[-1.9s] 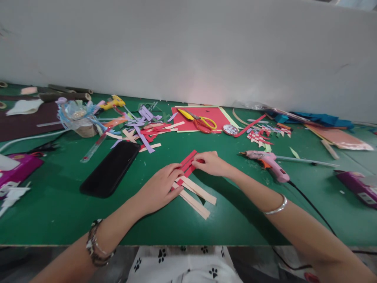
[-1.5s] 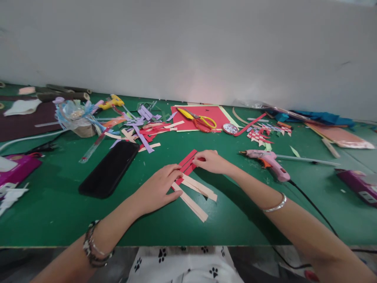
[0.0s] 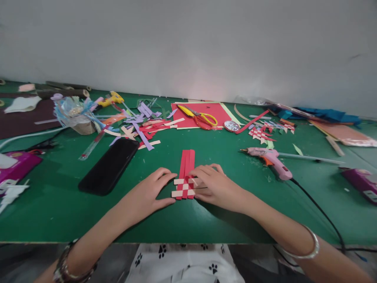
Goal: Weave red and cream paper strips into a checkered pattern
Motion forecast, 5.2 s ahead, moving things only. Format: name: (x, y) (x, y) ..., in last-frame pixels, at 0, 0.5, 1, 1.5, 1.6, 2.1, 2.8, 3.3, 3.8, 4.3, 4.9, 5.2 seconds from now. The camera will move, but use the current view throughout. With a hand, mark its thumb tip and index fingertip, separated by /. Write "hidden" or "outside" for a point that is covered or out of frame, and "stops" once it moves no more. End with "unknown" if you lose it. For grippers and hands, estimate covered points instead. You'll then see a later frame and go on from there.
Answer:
red and cream woven paper strips: (187, 181) (188, 181) (190, 180) (191, 178) stops
left hand: (173, 197)/(178, 180) (174, 195)/(182, 183) (179, 197)/(185, 184) (183, 190)/(187, 194) (182, 189)/(187, 194) (180, 193)/(189, 191) (186, 191)/(189, 181) (186, 190)/(190, 189) (191, 218)/(193, 191) (196, 233)/(192, 193) (203, 238)/(193, 195) (204, 239)/(192, 195)
right hand: (196, 194)/(189, 183) (197, 193)/(193, 182) (196, 196)/(195, 184) (193, 196)/(195, 186) (194, 195)/(195, 185) (197, 192)/(194, 184) (197, 195)/(200, 189) (195, 192)/(198, 188) (210, 186)/(209, 184) (203, 187)/(211, 188) (205, 181)/(213, 190) (206, 184)/(216, 190)

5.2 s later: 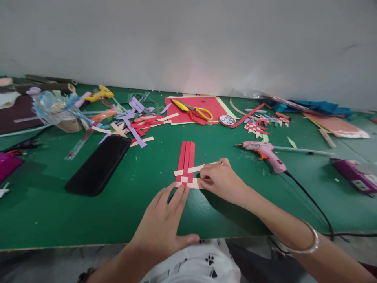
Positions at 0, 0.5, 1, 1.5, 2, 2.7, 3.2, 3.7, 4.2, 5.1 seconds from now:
right hand: (201, 180)/(211, 186) (198, 172)/(198, 167) (196, 170)/(204, 177) (198, 167)/(199, 165) (198, 168)/(209, 175) (196, 168)/(200, 174) (196, 174)/(198, 173) (199, 178)/(197, 176) (202, 199)/(194, 179) (197, 188)/(195, 174)

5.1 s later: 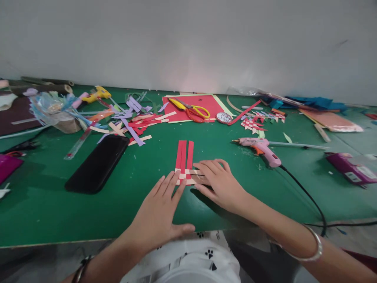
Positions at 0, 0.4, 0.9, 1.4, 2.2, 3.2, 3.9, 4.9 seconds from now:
left hand: (194, 225)/(185, 181) (178, 188)/(182, 167) (177, 185)/(180, 180) (179, 205)/(184, 178) (170, 227)/(179, 181) (162, 223)/(180, 185) (160, 221)/(180, 186) (200, 229)/(195, 186)
right hand: (195, 184)/(192, 171) (193, 184)/(185, 169) (188, 187)/(181, 167) (201, 185)/(196, 177) (205, 194)/(198, 183) (198, 188)/(196, 181) (202, 181)/(198, 184) (209, 169)/(218, 155)

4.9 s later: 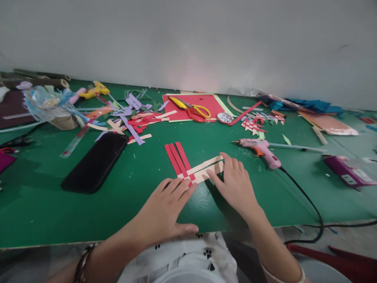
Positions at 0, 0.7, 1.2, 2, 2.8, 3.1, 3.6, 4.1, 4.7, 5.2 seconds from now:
left hand: (201, 231)/(195, 187) (199, 227)/(194, 186) (197, 228)/(194, 187) (199, 233)/(195, 186) (198, 229)/(195, 187) (196, 230)/(195, 187) (194, 227)/(194, 187) (194, 217)/(194, 185) (188, 189)/(187, 173) (187, 191)/(186, 178)
right hand: (209, 169)/(218, 156) (213, 169)/(205, 165) (209, 169)/(206, 175) (208, 168)/(209, 174) (201, 164)/(203, 169) (203, 166)/(206, 171) (207, 163)/(211, 170) (196, 173)/(192, 168) (196, 187)/(192, 172) (195, 185)/(192, 175)

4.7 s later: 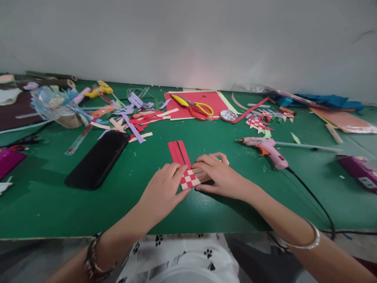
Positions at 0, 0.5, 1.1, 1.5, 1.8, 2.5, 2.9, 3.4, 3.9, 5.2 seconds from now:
red and cream woven paper strips: (188, 173) (188, 173) (189, 173) (188, 173) (188, 173) (186, 172) (185, 172) (184, 172) (186, 173) (178, 151)
left hand: (188, 188)/(187, 172) (187, 190)/(187, 177) (189, 185)/(184, 187) (184, 184)/(184, 188) (182, 195)/(184, 185) (176, 237)/(184, 187) (179, 225)/(183, 181) (175, 226)/(184, 184) (175, 220)/(183, 177) (349, 275)/(299, 239)
right hand: (196, 186)/(192, 171) (195, 184)/(193, 174) (195, 184)/(194, 175) (194, 184)/(193, 176) (195, 184)/(192, 176) (184, 189)/(187, 176) (185, 190)/(187, 177) (184, 189)/(186, 177) (191, 187)/(189, 177) (165, 177)/(166, 176)

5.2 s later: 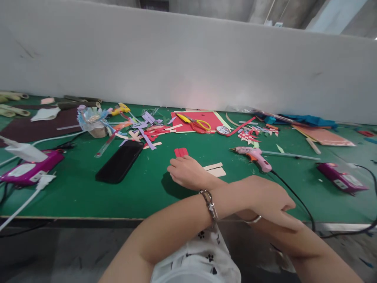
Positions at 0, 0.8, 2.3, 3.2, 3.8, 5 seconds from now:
red and cream woven paper strips: (183, 155) (182, 156) (188, 160) (194, 144) (191, 142) (187, 171)
left hand: (305, 234)/(272, 212) (231, 179)/(223, 183) (189, 174)/(190, 171) (195, 144)/(192, 150) (188, 145)/(185, 153) (172, 153)/(179, 154)
right hand: (173, 174)/(174, 175) (185, 167)/(192, 179) (193, 167)/(191, 173) (199, 140)/(198, 147) (194, 145)/(196, 154) (197, 170)/(197, 176)

